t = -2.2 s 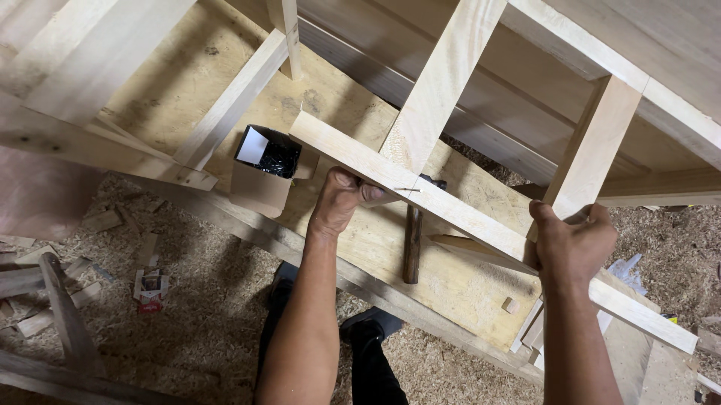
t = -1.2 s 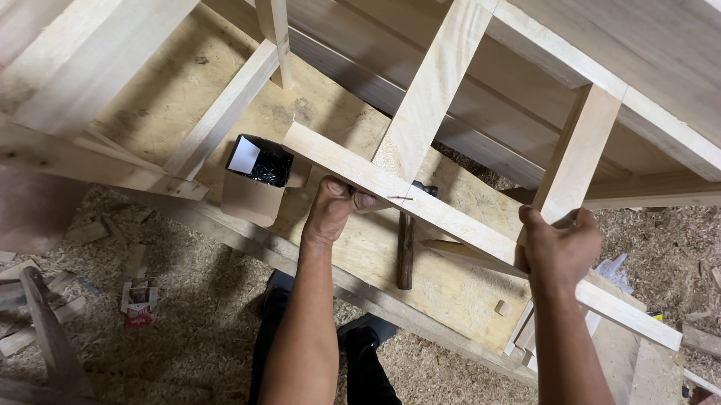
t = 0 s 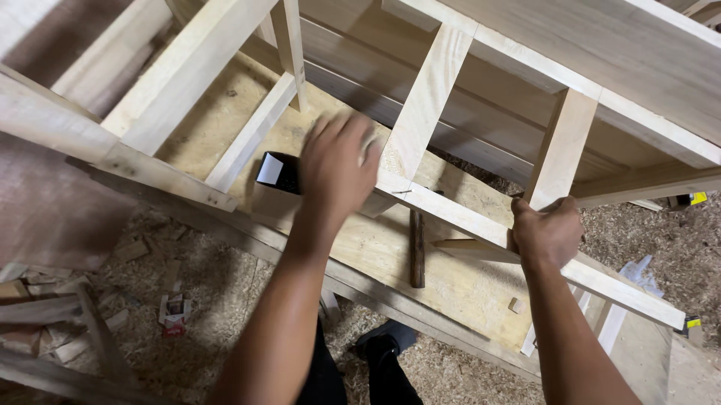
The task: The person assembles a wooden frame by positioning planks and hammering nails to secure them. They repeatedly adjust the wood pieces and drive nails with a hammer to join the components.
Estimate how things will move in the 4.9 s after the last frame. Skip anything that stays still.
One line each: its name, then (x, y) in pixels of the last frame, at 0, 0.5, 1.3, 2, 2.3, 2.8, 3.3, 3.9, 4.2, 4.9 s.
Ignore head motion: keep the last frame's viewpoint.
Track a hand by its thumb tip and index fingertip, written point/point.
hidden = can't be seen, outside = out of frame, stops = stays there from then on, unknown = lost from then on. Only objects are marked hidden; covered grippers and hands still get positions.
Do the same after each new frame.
claw hammer with wooden handle: (418, 239) (418, 239) (418, 239) (418, 239) (421, 211) (413, 221) (443, 310) (428, 246) (641, 322) (423, 242)
ladder-shaped wooden frame with two crosspieces: (487, 149) (499, 138) (494, 145) (493, 144) (490, 147) (492, 145) stops
left hand: (374, 141)/(365, 131) (434, 140)/(398, 116) (433, 143)/(400, 125) (432, 143)/(394, 128) (430, 143)/(389, 126) (430, 144)/(390, 123) (433, 137)/(396, 123) stops
right hand: (514, 206)/(542, 216) (513, 207)/(542, 214) (421, 257)/(425, 258) (410, 238)/(426, 230) (407, 215)/(428, 206) (403, 217)/(411, 211) (426, 302)/(436, 280) (417, 245)/(426, 225) (541, 294)/(557, 262) (407, 246)/(423, 228)

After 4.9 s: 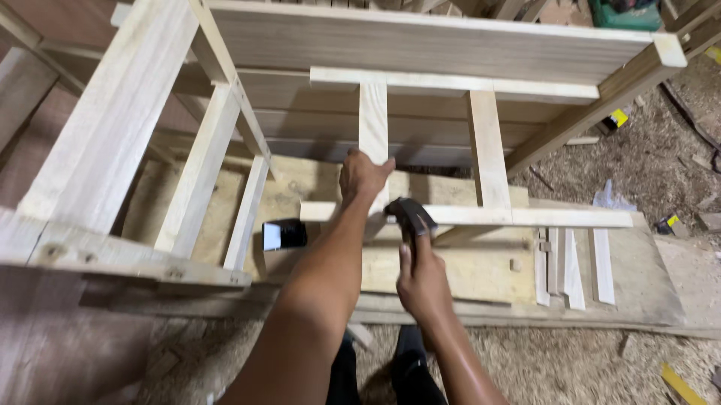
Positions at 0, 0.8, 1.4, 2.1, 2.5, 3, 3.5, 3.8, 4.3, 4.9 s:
claw hammer with wooden handle: (415, 242) (416, 265) stops
right hand: (406, 251)/(412, 233) (406, 258)/(405, 244) (377, 231)/(374, 233) (374, 229)/(369, 227) (373, 229)/(368, 228) (373, 230)/(369, 229) (372, 228)/(369, 223) (372, 227)/(368, 224) (372, 228)/(369, 224) (380, 246)/(389, 236)

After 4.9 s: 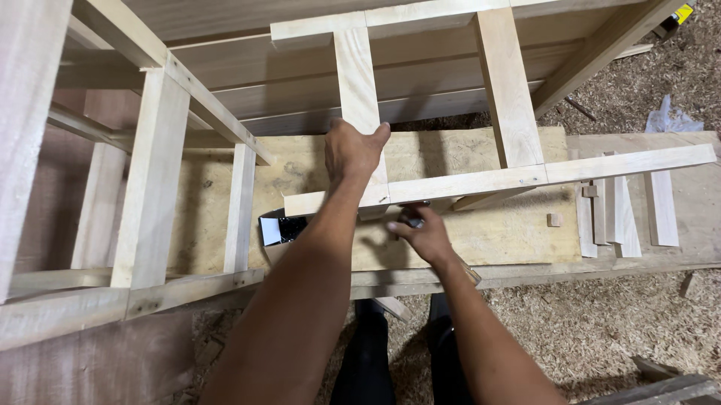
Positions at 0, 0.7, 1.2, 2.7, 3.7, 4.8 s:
claw hammer with wooden handle: (437, 247) (435, 243) (432, 255) (450, 262) (477, 256) (448, 158)
right hand: (391, 223)/(400, 209) (422, 231)/(425, 219) (420, 241)/(424, 235) (439, 270)/(428, 243) (466, 229)/(451, 231) (408, 149)/(418, 163)

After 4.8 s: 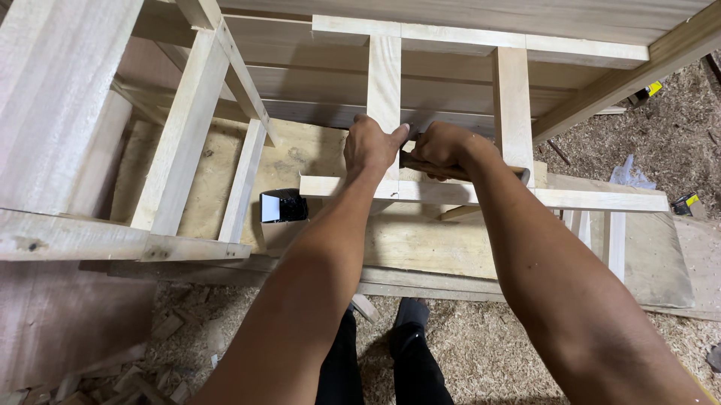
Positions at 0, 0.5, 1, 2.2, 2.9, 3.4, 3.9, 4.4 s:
claw hammer with wooden handle: (456, 169) (460, 164) (437, 253) (443, 240) (433, 235) (446, 215) (480, 223) (435, 188)
left hand: (406, 128)/(369, 128) (406, 128)/(370, 129) (407, 127)/(369, 126) (406, 128)/(370, 128) (409, 124)/(371, 126) (416, 119)/(383, 122) (409, 127)/(369, 126) (402, 118)/(369, 128)
right hand: (416, 155)/(423, 169) (451, 170)/(464, 169) (419, 259)/(411, 244) (427, 248)/(419, 239) (419, 210)/(429, 200) (433, 196)/(441, 175) (435, 206)/(438, 186) (418, 162)/(425, 162)

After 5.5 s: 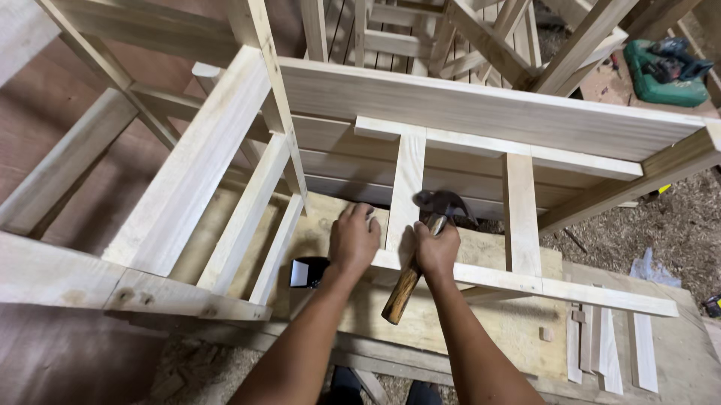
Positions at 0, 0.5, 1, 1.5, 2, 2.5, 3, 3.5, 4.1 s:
claw hammer with wooden handle: (420, 247) (412, 257) (413, 266) (412, 266) (413, 263) (437, 277) (451, 299) (463, 290) (447, 307)
small dark nail: hidden hidden hidden hidden (364, 237) (389, 253) (391, 256) stops
left hand: (375, 218)/(371, 211) (303, 246)/(304, 249) (326, 258)/(326, 260) (326, 277)/(323, 272) (366, 239)/(378, 226) (394, 256)/(399, 255) (396, 259)/(399, 255) (394, 257)/(397, 256) (384, 271)/(403, 212)
right hand: (418, 224)/(425, 225) (405, 236)/(413, 236) (403, 247)/(409, 242) (404, 246)/(412, 239) (406, 241)/(414, 233) (417, 257)/(418, 259) (430, 282)/(436, 276) (441, 268)/(444, 257) (425, 288)/(434, 281)

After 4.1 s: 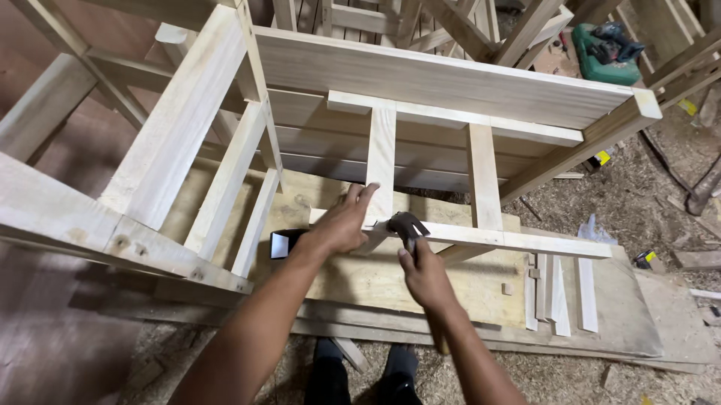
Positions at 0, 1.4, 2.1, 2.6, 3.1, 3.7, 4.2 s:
claw hammer with wooden handle: (421, 268) (486, 225) (410, 250) (440, 195) (411, 203) (434, 197) (426, 283)
left hand: (362, 239)/(378, 182) (356, 233)/(373, 185) (362, 228)/(378, 182) (369, 235)/(372, 187) (367, 244)/(370, 195) (360, 240)/(380, 191) (349, 237)/(374, 191)
right hand: (401, 252)/(409, 246) (457, 235)/(464, 209) (396, 241)/(404, 230) (431, 191)/(434, 201) (389, 208)/(385, 208) (403, 193)/(402, 193) (418, 277)/(413, 278)

